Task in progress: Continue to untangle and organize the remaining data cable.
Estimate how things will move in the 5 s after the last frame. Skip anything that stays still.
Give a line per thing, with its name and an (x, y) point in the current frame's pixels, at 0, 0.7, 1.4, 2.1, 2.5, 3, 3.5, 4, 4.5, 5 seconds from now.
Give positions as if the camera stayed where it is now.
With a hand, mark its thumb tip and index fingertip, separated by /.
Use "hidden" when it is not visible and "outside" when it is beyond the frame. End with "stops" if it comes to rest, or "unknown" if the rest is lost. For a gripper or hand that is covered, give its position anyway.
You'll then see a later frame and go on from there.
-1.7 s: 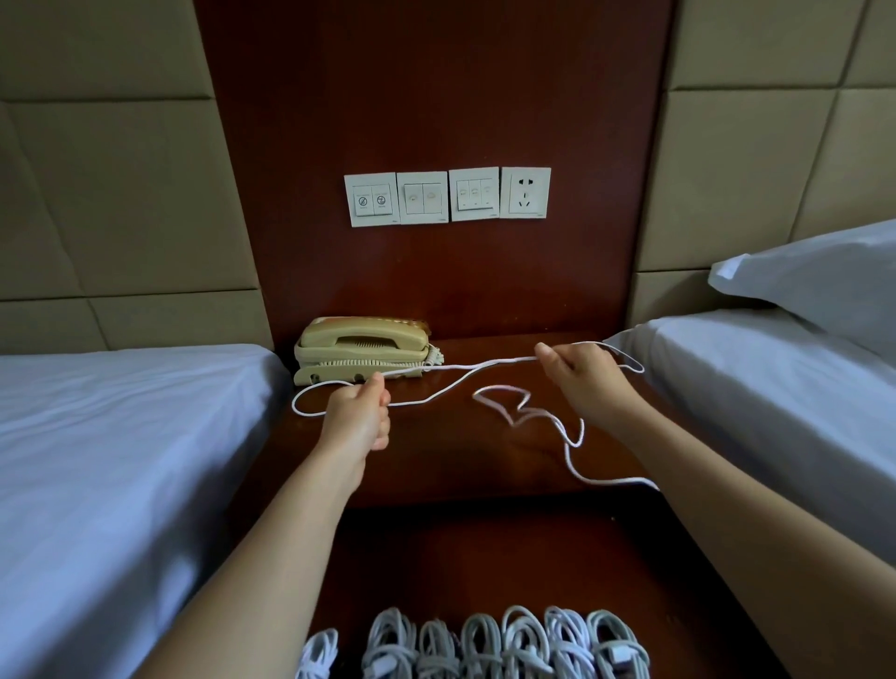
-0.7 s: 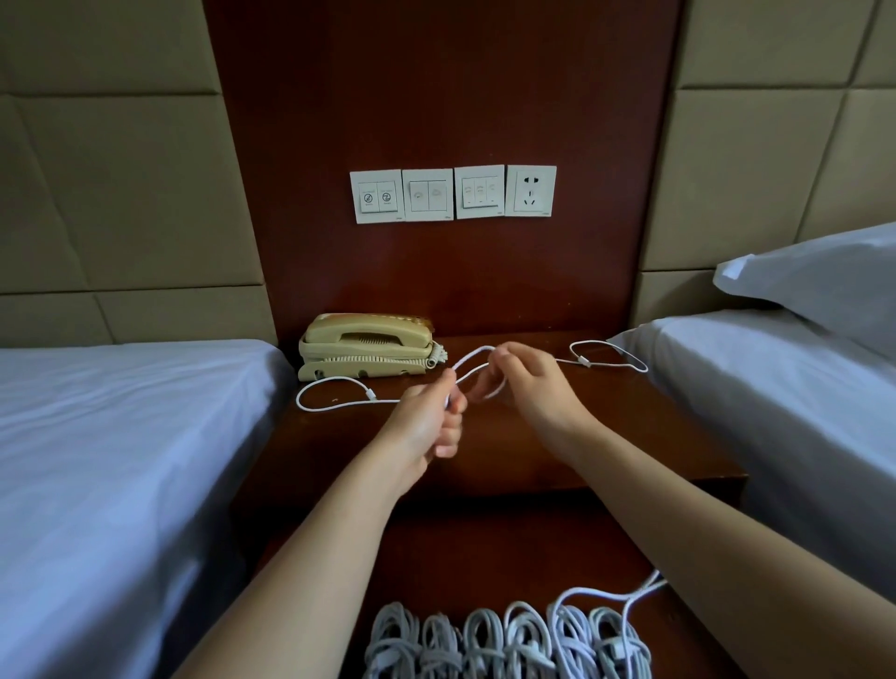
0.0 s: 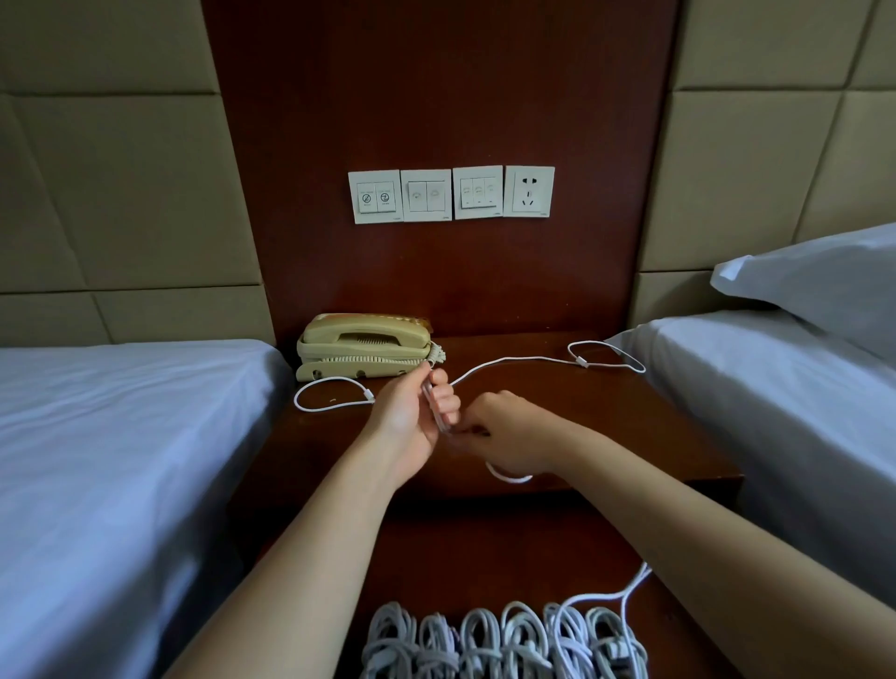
white data cable: (438, 413) (466, 414) (454, 402) (467, 486) (451, 381) (447, 367) (416, 393) (432, 383) (462, 391) (454, 377)
left hand: (431, 360)/(438, 379) (455, 353)/(487, 416) (455, 350)/(468, 379) (412, 348)/(436, 384) (453, 328)/(463, 394) (448, 342)/(445, 383) (401, 332)/(427, 360) (420, 334)/(441, 395) (471, 348)/(474, 411) (456, 342)/(473, 382)
right hand: (447, 437)/(453, 457) (466, 363)/(480, 384) (468, 399)/(476, 429) (431, 390)/(437, 426) (454, 340)/(460, 374) (459, 365)/(465, 397) (434, 433)/(419, 459) (440, 400)/(442, 430) (470, 359)/(496, 385) (477, 368)/(489, 405)

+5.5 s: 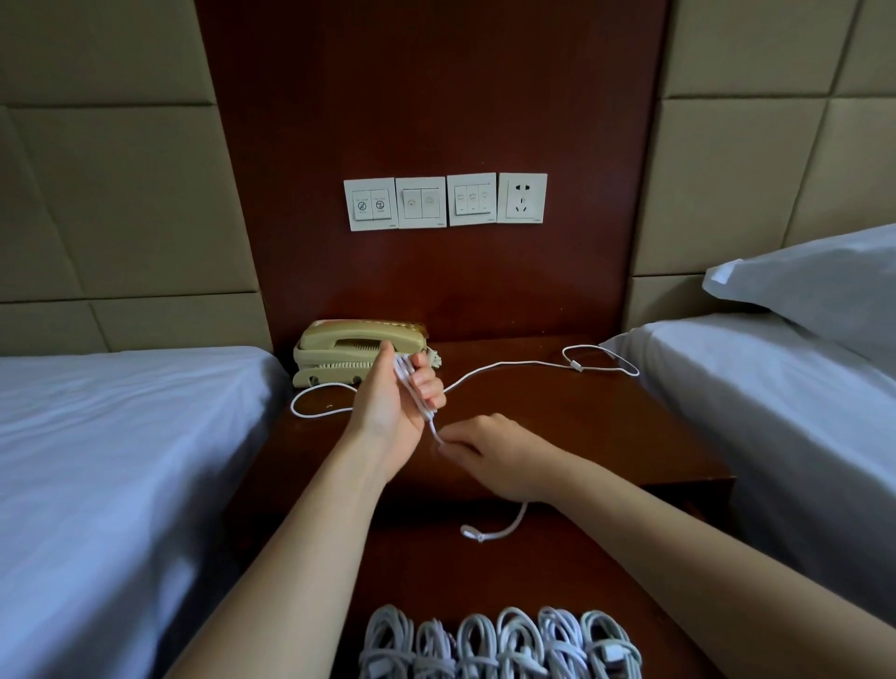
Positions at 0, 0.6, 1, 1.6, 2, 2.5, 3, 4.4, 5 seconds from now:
white data cable: (413, 388) (428, 403) (453, 421) (442, 397) (461, 400) (479, 440) (454, 391) (417, 415) (446, 453)
left hand: (386, 337)/(420, 361) (418, 347)/(445, 398) (460, 353)/(477, 425) (436, 375)/(424, 414) (450, 388)/(447, 428) (478, 405)/(460, 443) (440, 366)/(436, 407) (404, 357)/(428, 386) (471, 401)/(489, 437)
right hand: (436, 444)/(443, 462) (427, 424)/(444, 440) (466, 390)/(483, 399) (534, 363)/(527, 380) (508, 383)/(493, 391) (502, 359)/(495, 399) (492, 390)/(507, 416) (432, 442)/(441, 464) (444, 421)/(474, 423)

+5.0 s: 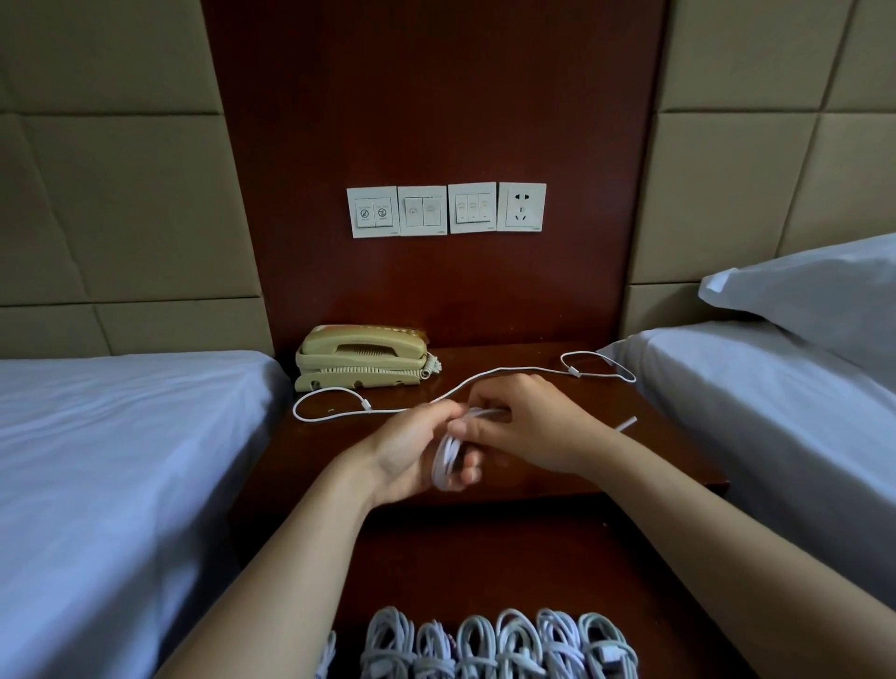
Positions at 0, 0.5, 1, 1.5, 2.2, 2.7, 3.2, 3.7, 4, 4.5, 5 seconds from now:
white data cable: (447, 456) (485, 437) (482, 437) (456, 425) (432, 403) (472, 451) (442, 403) (473, 404) (479, 404) (488, 408) (496, 403)
left hand: (471, 406)/(489, 441) (448, 357)/(467, 390) (440, 367)/(463, 406) (425, 374)/(431, 424) (390, 365)/(390, 405) (456, 399)/(452, 443) (402, 360)/(404, 404) (443, 354)/(448, 408) (459, 371)/(460, 418) (461, 402)/(483, 430) (479, 391)/(501, 414)
right hand: (445, 425)/(474, 428) (474, 374)/(498, 412) (475, 374)/(505, 422) (475, 394)/(497, 433) (411, 441)/(440, 461) (461, 412)/(509, 432) (437, 434)/(461, 458) (466, 388)/(479, 402) (481, 392)/(484, 401) (504, 395)/(508, 427) (485, 395)/(498, 414)

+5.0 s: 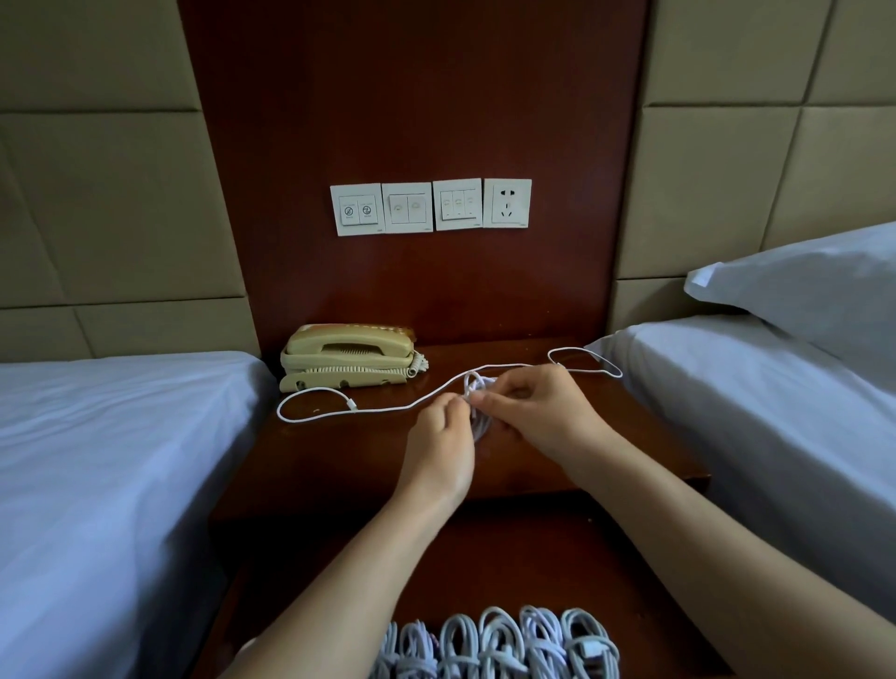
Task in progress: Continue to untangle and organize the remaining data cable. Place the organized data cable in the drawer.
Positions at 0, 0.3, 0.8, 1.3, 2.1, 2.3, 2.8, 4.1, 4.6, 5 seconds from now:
white data cable: (476, 402) (475, 385) (459, 386) (467, 397) (466, 399) (476, 402) (472, 404) (542, 480) (616, 584) (632, 638)
left hand: (459, 390)/(482, 412) (461, 381)/(497, 405) (451, 380)/(465, 366) (452, 387)/(456, 360) (452, 383)/(484, 378) (456, 389)/(490, 400) (446, 389)/(481, 406) (537, 487)/(550, 460) (620, 588)/(622, 570) (622, 623)/(622, 621)
right hand: (465, 394)/(478, 413) (474, 372)/(483, 389) (461, 417)/(462, 398) (471, 388)/(467, 390) (469, 384)/(463, 381) (473, 392)/(459, 361) (470, 397)/(470, 376) (545, 477)/(534, 437) (618, 570)/(600, 541) (638, 622)/(625, 601)

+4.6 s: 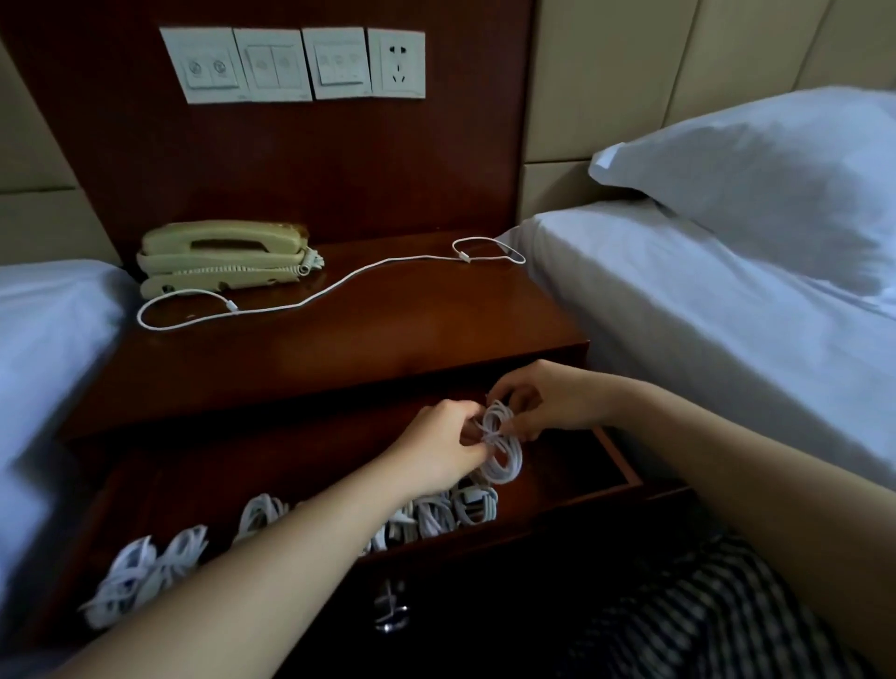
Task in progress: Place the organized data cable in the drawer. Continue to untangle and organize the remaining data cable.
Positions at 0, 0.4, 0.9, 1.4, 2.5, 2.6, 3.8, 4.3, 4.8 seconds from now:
white data cable: (500, 441) (514, 483) stops
white data cable: (350, 274) (350, 274) (350, 274) (350, 274) (335, 299) (342, 297) (377, 320) (392, 326) (447, 323)
left hand: (499, 442)/(504, 428) (501, 471)/(505, 470) (477, 434)/(485, 441) (298, 339)/(288, 319) (228, 335)/(233, 354) (221, 332)/(227, 353) (293, 271)/(289, 323) (273, 216)/(252, 269) (234, 229)/(248, 264)
right hand: (499, 428)/(487, 407) (517, 469)/(508, 454) (482, 421)/(487, 430) (375, 338)/(367, 316) (358, 295)/(347, 309) (373, 293)/(362, 309) (325, 230)/(349, 273) (342, 249)/(372, 286) (271, 324)/(302, 347)

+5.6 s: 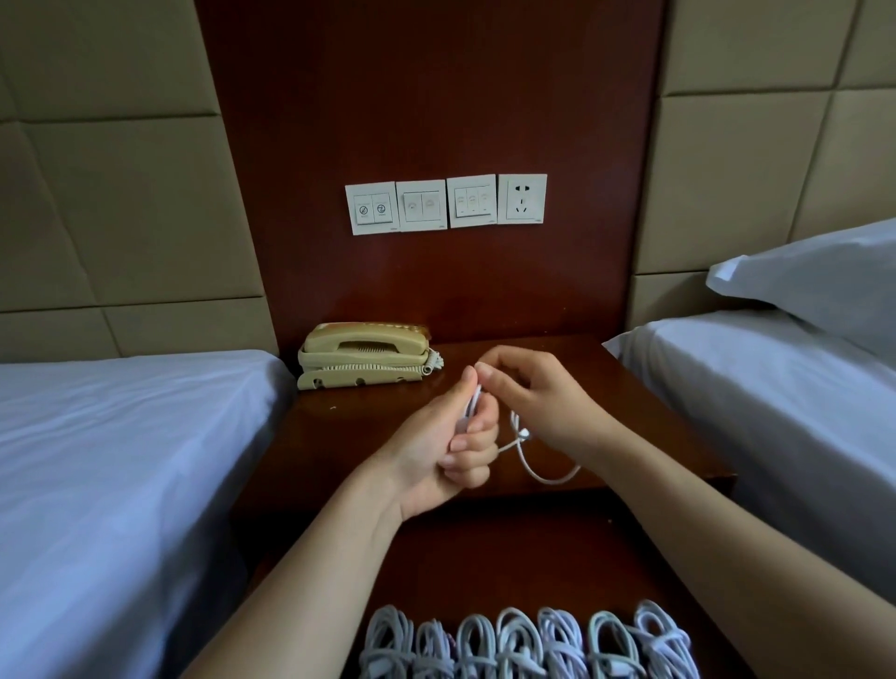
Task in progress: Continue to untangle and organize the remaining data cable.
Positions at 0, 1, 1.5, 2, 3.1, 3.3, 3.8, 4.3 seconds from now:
white data cable: (476, 403) (450, 384) (439, 410) (502, 388) (468, 404) (481, 394) (439, 361) (422, 440)
left hand: (473, 361)/(473, 427) (427, 356)/(425, 382) (435, 359)/(459, 416) (489, 347)/(473, 411) (460, 342)/(480, 425) (482, 341)/(486, 418) (427, 334)/(443, 387) (401, 344)/(428, 393)
right hand: (471, 365)/(476, 393) (450, 420)/(464, 450) (442, 396)/(452, 435) (477, 361)/(488, 404) (462, 349)/(479, 385) (477, 343)/(502, 383) (453, 415)/(454, 452) (426, 457)/(436, 483)

